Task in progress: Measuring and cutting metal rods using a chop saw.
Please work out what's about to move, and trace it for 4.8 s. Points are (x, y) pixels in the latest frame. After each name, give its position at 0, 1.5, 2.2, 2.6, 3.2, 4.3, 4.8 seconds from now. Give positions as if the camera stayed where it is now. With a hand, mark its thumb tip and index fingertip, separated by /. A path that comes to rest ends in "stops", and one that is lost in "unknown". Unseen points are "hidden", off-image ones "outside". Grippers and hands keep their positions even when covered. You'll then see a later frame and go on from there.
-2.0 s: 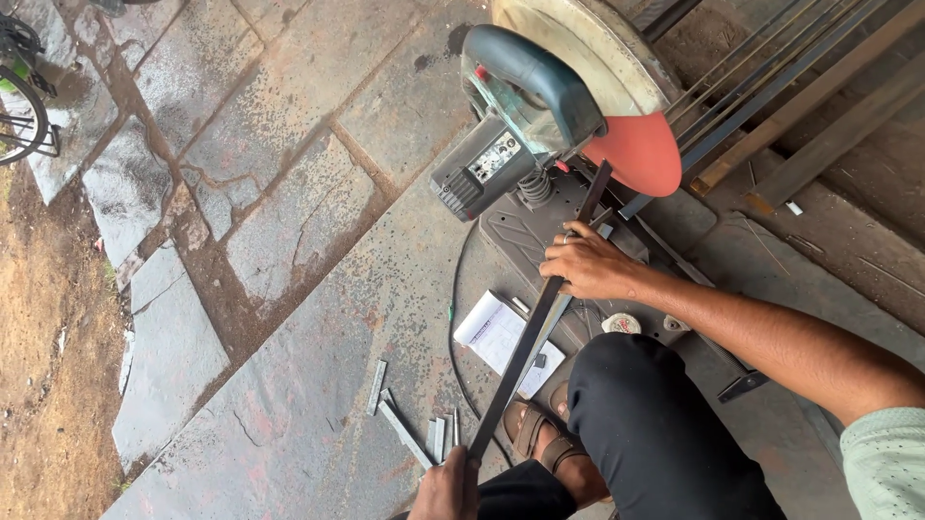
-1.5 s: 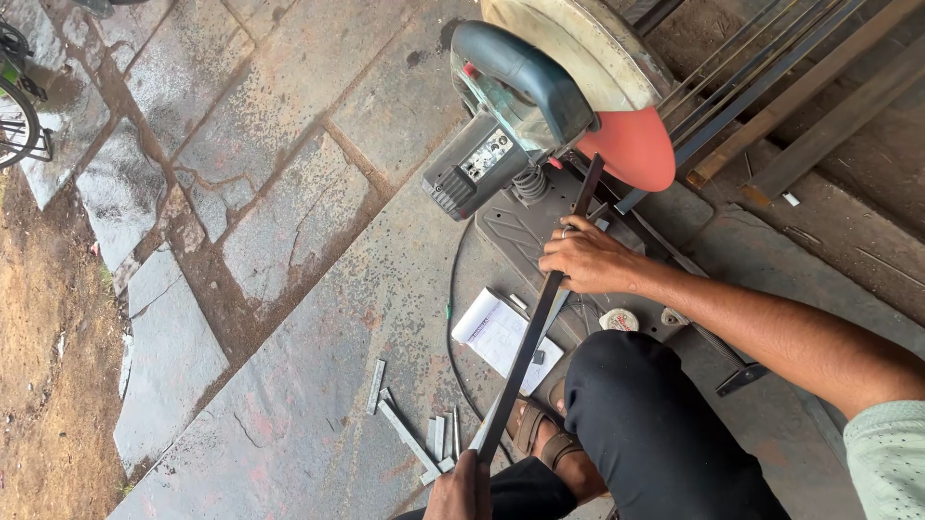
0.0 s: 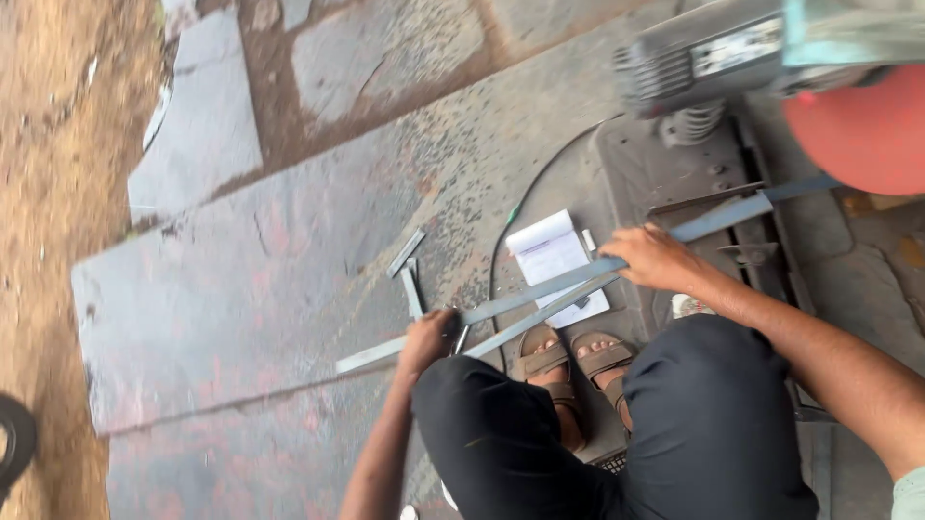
pair of cut flat metal strips: (549, 289) (418, 364) (384, 322) stops
long dark flat steel bar: (804, 188) (804, 188) (804, 188) (804, 188) (804, 188) (804, 202) (764, 220)
round white tape measure: (691, 306) (679, 288) (670, 288) (671, 300) (644, 325) (595, 320) (584, 320)
left hand: (457, 327)/(455, 315) (449, 378)/(439, 380) (455, 384)/(442, 370) (371, 296)/(368, 282) (661, 356)/(634, 305) (632, 361)/(630, 343) (640, 363)/(636, 350)
right hand: (614, 269)/(603, 255) (672, 302)/(670, 294) (663, 314)/(662, 306) (660, 330)/(666, 313) (661, 344)/(667, 324) (844, 197)/(818, 200) (771, 226)/(767, 236)

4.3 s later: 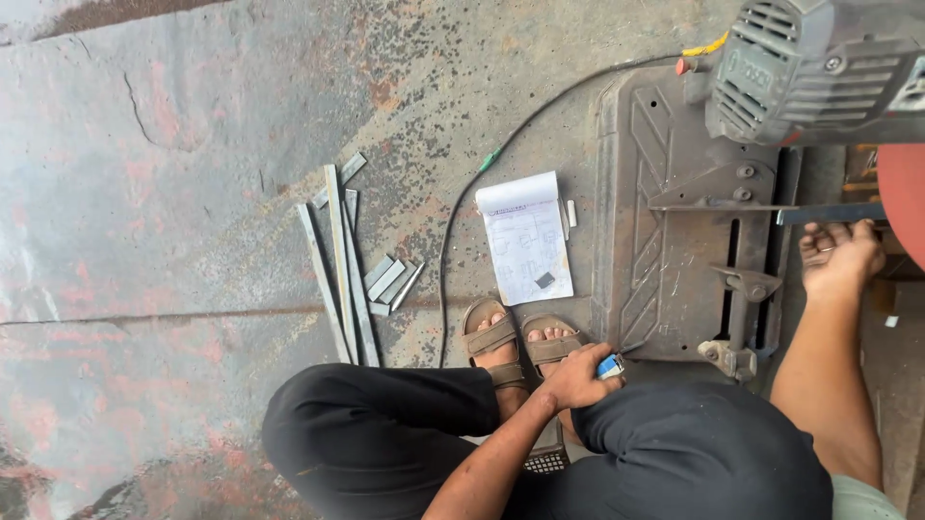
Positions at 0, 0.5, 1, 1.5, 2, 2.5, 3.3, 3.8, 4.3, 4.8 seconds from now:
long dark flat steel bar: (835, 214) (806, 247) (666, 257) (666, 257) (666, 257) (666, 257) (666, 257) (666, 257) (672, 284) (674, 280)
round white tape measure: (610, 367) (588, 376) (556, 378) (718, 408) (731, 376) (731, 376) (751, 377) (778, 369) (782, 349) (782, 341)
left hand: (620, 380)/(618, 353) (629, 383)/(622, 360) (571, 339)/(565, 327) (570, 334)/(563, 325) (562, 342)/(559, 333) (569, 346)/(563, 338) (543, 328)/(542, 327) (475, 282)/(463, 276) (477, 261)/(454, 272) (479, 266)/(454, 276)
right hand: (876, 215)/(846, 211) (803, 245)/(793, 254) (574, 333)/(568, 313) (657, 361)/(688, 320) (719, 365)/(737, 348) (793, 392)/(790, 384) (622, 353)/(639, 284) (685, 322)/(685, 297) (713, 268)/(717, 262) (708, 270)/(715, 264)

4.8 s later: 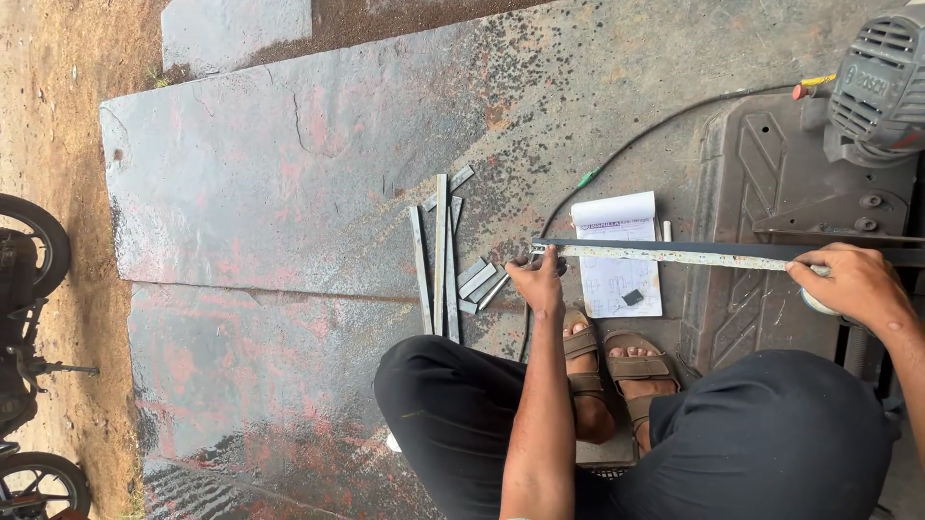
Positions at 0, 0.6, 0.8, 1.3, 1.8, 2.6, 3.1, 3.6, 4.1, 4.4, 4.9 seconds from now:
long dark flat steel bar: (730, 248) (736, 249) (729, 249) (723, 249) (724, 245) (743, 245) (723, 248) (713, 245) (716, 253) stops
round white tape measure: (822, 290) (823, 289) (819, 289) (812, 289) (808, 281) (781, 276) (768, 278) (767, 275) (781, 283) stops
white chalk piece: (666, 231) (666, 231) (666, 231) (666, 231) (666, 231) (666, 231) (666, 231) (665, 246) (587, 247) stops
left hand: (551, 247)/(528, 256) (547, 243)/(522, 253) (546, 247)/(522, 255) (545, 246)/(522, 254) (624, 261)/(599, 237) (591, 269)/(598, 254) (667, 285)/(669, 258) (672, 267)/(677, 255) (594, 257)/(594, 258) (591, 248)/(595, 244) (589, 247)/(591, 246)
right hand: (791, 267)/(802, 263) (787, 265)/(797, 263) (785, 266)/(794, 263) (783, 265)/(795, 266) (784, 258)/(803, 257) (742, 256)/(763, 254) (731, 263)/(752, 256) (733, 266)/(754, 264) (747, 262)/(770, 252) stops

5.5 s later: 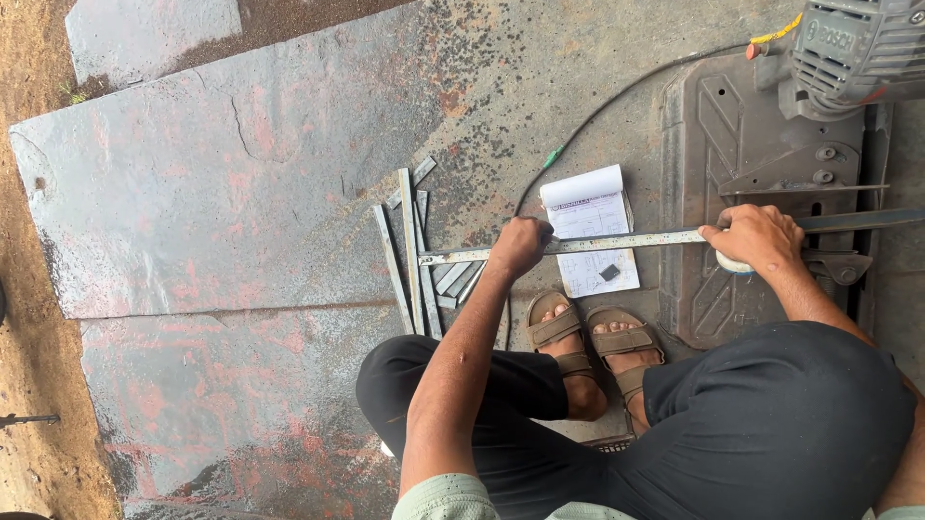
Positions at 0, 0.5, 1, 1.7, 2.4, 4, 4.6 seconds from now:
long dark flat steel bar: (668, 234) (674, 236) (702, 242) (706, 256) (735, 222) hidden (805, 183)
round white tape measure: (734, 256) (737, 259) (736, 360) (745, 353) (736, 324) stops
white chalk piece: (551, 238) (546, 198) (629, 297) hidden hidden hidden hidden
left hand: (548, 234)/(550, 231) (542, 200)/(544, 191) (626, 296)/(627, 289) (566, 265)/(563, 235) (644, 239)/(637, 238) (736, 186)/(742, 190) (732, 188)/(734, 193)
right hand: (701, 235)/(724, 223) (706, 239)/(727, 230) (699, 374)/(694, 346) (719, 336)/(740, 309) (899, 277)/(897, 272) outside/(923, 177) outside

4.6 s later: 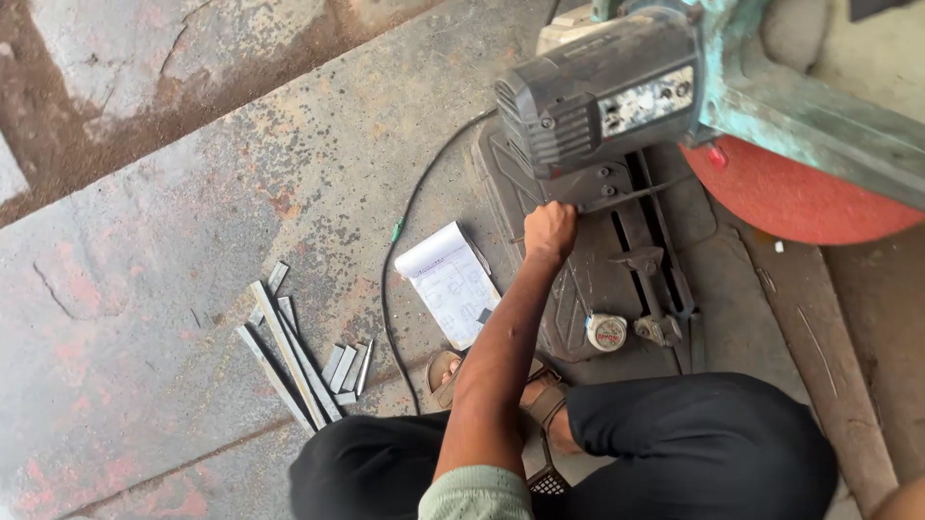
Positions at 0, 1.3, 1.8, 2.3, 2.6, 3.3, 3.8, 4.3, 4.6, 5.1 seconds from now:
long dark flat steel bar: (614, 201) (611, 204) (610, 206) (610, 203) (605, 203) (614, 201) (609, 205) (589, 209) stops
chop saw with red blade: (715, 94) hidden (695, 102) (701, 104) (697, 117) (667, 108) (659, 109) (626, 100) stops

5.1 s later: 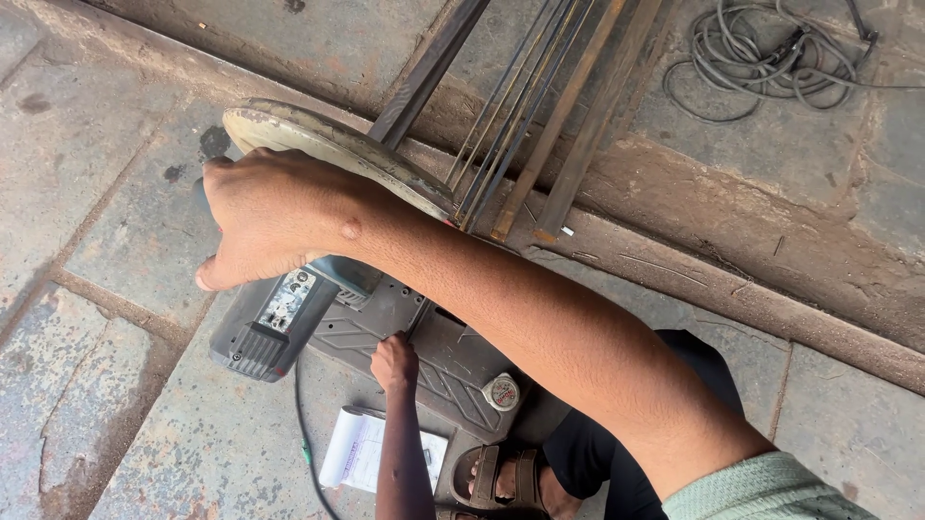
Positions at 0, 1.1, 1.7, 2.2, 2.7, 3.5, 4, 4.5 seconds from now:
long dark flat steel bar: (421, 313) (418, 316) (418, 315) (420, 313) (420, 312) (420, 312) (432, 296) (434, 291)
chop saw with red blade: (321, 264) (321, 267) (319, 266) (323, 264) (323, 263) (321, 263) (331, 230) (331, 230)
right hand: (222, 276)/(244, 195) (221, 280)/(246, 198) (221, 279)/(244, 195) (224, 279)/(252, 214) (225, 277)/(251, 213) (225, 278)/(251, 209) outside unknown

